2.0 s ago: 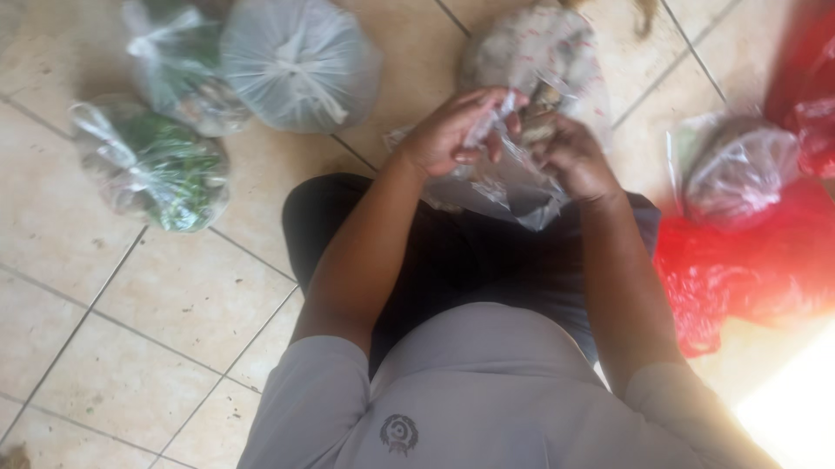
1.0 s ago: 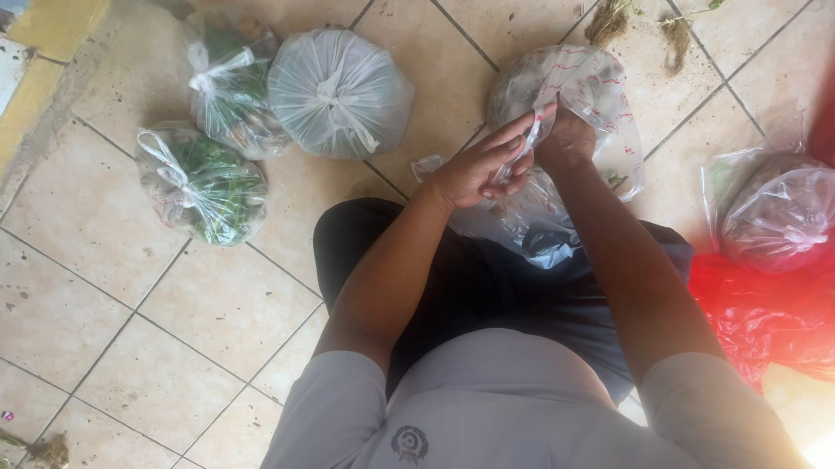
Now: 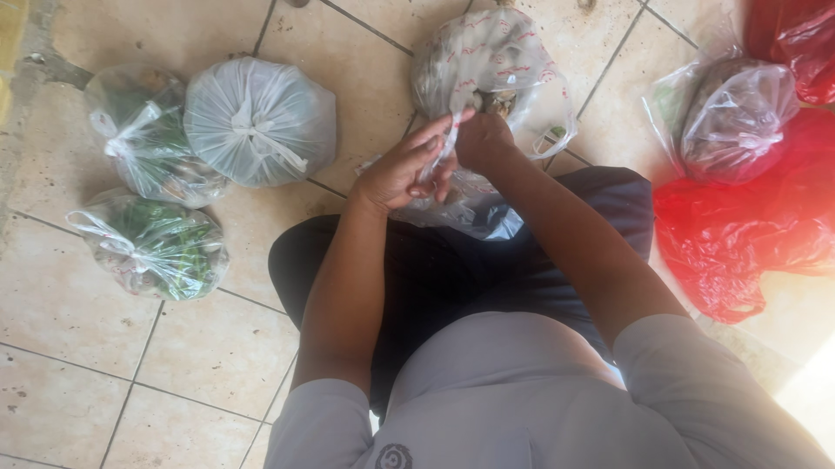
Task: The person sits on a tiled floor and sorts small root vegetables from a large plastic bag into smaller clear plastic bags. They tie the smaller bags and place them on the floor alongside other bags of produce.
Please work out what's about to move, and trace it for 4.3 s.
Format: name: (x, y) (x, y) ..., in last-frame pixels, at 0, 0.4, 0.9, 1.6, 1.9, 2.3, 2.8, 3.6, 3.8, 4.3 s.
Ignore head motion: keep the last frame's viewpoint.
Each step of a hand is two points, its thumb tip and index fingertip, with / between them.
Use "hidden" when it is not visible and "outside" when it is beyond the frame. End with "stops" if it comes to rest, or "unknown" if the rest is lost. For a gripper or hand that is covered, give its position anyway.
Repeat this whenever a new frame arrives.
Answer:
small clear plastic bag: (459, 202) (461, 204) (469, 197) (473, 190) (466, 188) (445, 204) (465, 194) (452, 206) (446, 207) (477, 194)
left hand: (440, 138)/(465, 113) (437, 135)/(466, 115) (422, 125)/(457, 100) (423, 119)/(458, 91) (414, 115)/(448, 80) (411, 116)/(445, 77) (416, 124)/(451, 87) (412, 117)/(447, 80) (405, 121)/(444, 80) (415, 121)/(459, 89)
right hand: (462, 151)/(469, 139) (459, 155)/(464, 149) (471, 145)/(480, 124) (469, 116)/(477, 90) (459, 106)/(466, 82) (461, 195)/(466, 171) (465, 84)/(477, 53) (464, 175)/(462, 162) (461, 169)/(458, 169) (466, 72)/(467, 47)

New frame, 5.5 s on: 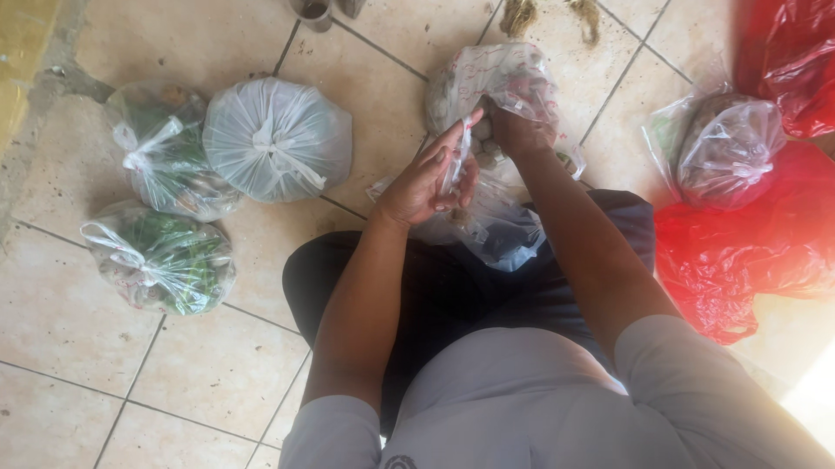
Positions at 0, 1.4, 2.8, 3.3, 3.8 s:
small clear plastic bag: (483, 224) (495, 228) (500, 227) (497, 222) (479, 236)
large red-printed plastic bag of tubers: (496, 102) (516, 125) stops
right hand: (487, 103)/(494, 89) (558, 165)/(577, 120) (502, 124)/(505, 96) (488, 109)/(492, 104) (485, 212)/(484, 190)

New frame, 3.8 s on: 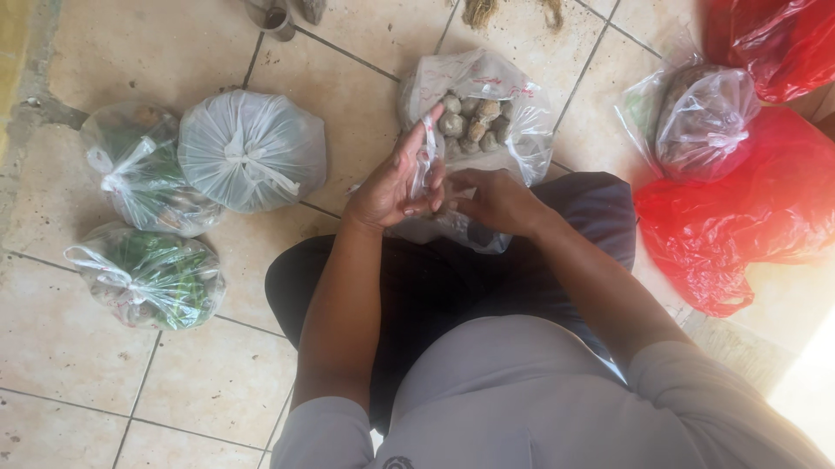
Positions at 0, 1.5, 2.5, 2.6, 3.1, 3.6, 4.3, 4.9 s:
small clear plastic bag: (444, 224) (460, 213) (455, 223) (454, 219) (453, 221) (429, 232) (457, 220) (454, 222)
left hand: (394, 151)/(439, 106) (392, 153)/(439, 115) (398, 152)/(440, 113) (397, 154)/(440, 114) (397, 152)/(436, 109) (387, 150)/(423, 105) (421, 162)/(453, 125) (420, 159)/(448, 119)
right hand: (454, 202)/(451, 181) (438, 128)/(451, 127) (457, 116)/(457, 102) (458, 110)/(463, 88) (455, 123)/(470, 107) (434, 217)/(445, 182) (494, 105)/(494, 93) (469, 104)/(475, 100)

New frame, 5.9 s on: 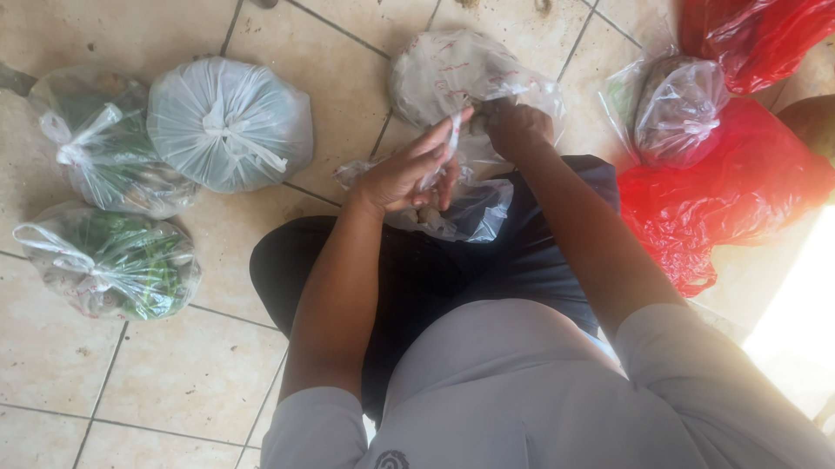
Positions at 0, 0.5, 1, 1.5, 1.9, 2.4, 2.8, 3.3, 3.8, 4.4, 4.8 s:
small clear plastic bag: (451, 208) (451, 205) (453, 206) (443, 190) (445, 194) (449, 192) (448, 190) (448, 191) (450, 190) (447, 187) (441, 190)
left hand: (450, 145)/(463, 107) (425, 123)/(444, 83) (420, 116)/(444, 80) (448, 135)/(459, 97) (435, 120)/(450, 81) (448, 135)/(460, 98) (463, 142)/(467, 103) (427, 113)/(444, 78) (435, 126)/(454, 94) (448, 133)/(459, 98) (432, 121)/(438, 78)
right hand: (487, 121)/(502, 109) (490, 123)/(500, 109) (480, 143)/(483, 134) (511, 110)/(509, 97) (489, 154)/(485, 126) (477, 123)/(486, 109) (473, 128)/(491, 106) (492, 145)/(493, 127) (479, 121)/(486, 97) (478, 108)/(486, 106) (486, 149)/(489, 128)

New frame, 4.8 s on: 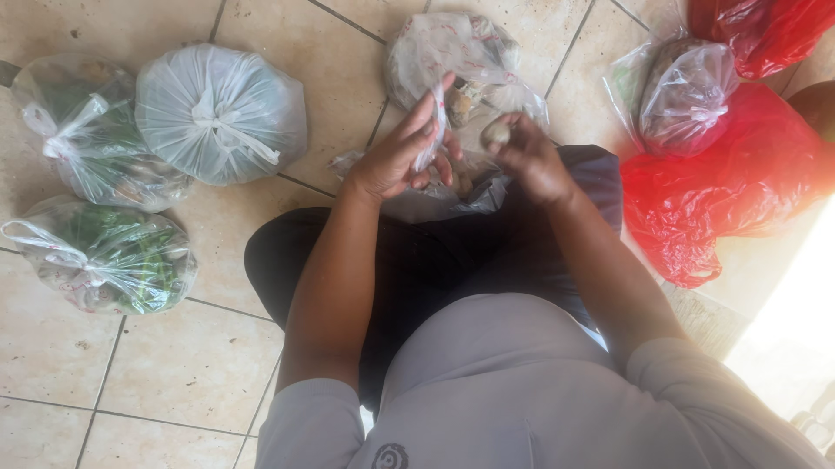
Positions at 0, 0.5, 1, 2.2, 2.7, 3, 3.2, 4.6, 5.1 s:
left hand: (438, 120)/(444, 75) (437, 123)/(458, 85) (445, 122)/(465, 88) (445, 123)/(462, 87) (444, 126)/(461, 87) (452, 130)/(467, 97) (452, 135)/(465, 99) (441, 126)/(461, 91) (442, 125)/(455, 87)
right hand: (492, 147)/(496, 125) (491, 123)/(486, 116) (490, 112)/(493, 91) (495, 155)/(496, 141) (470, 170)/(466, 156) (476, 135)/(471, 111) (472, 131)/(465, 119) (475, 110)/(474, 99) (499, 132)/(495, 105)

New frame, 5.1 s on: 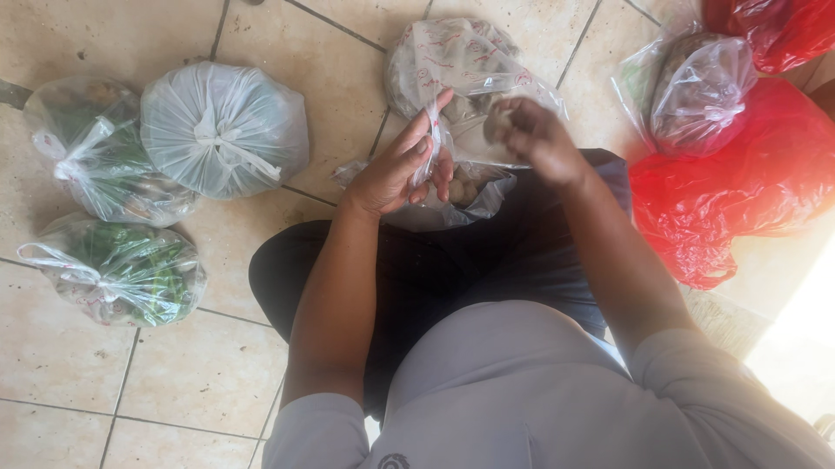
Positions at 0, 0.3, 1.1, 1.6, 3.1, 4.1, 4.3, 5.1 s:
small clear plastic bag: (451, 198) (450, 198) (448, 198) (452, 200) (442, 207) (443, 194) (428, 198) (434, 178)
large red-printed plastic bag of tubers: (467, 83) (467, 83) (467, 83) (467, 83) (467, 83) (468, 82) (436, 76) hidden
left hand: (429, 136)/(446, 96) (427, 136)/(445, 91) (426, 135)/(445, 96) (435, 140)/(452, 99) (403, 153)/(424, 131) (401, 129)/(433, 88) (440, 154)/(467, 132) (404, 173)/(402, 157)
right hand: (494, 137)/(490, 111) (478, 152)/(472, 132) (487, 147)/(488, 123) (492, 131)/(495, 112) (471, 168)/(478, 137) (514, 103)/(562, 50) (446, 151)/(454, 85) unknown

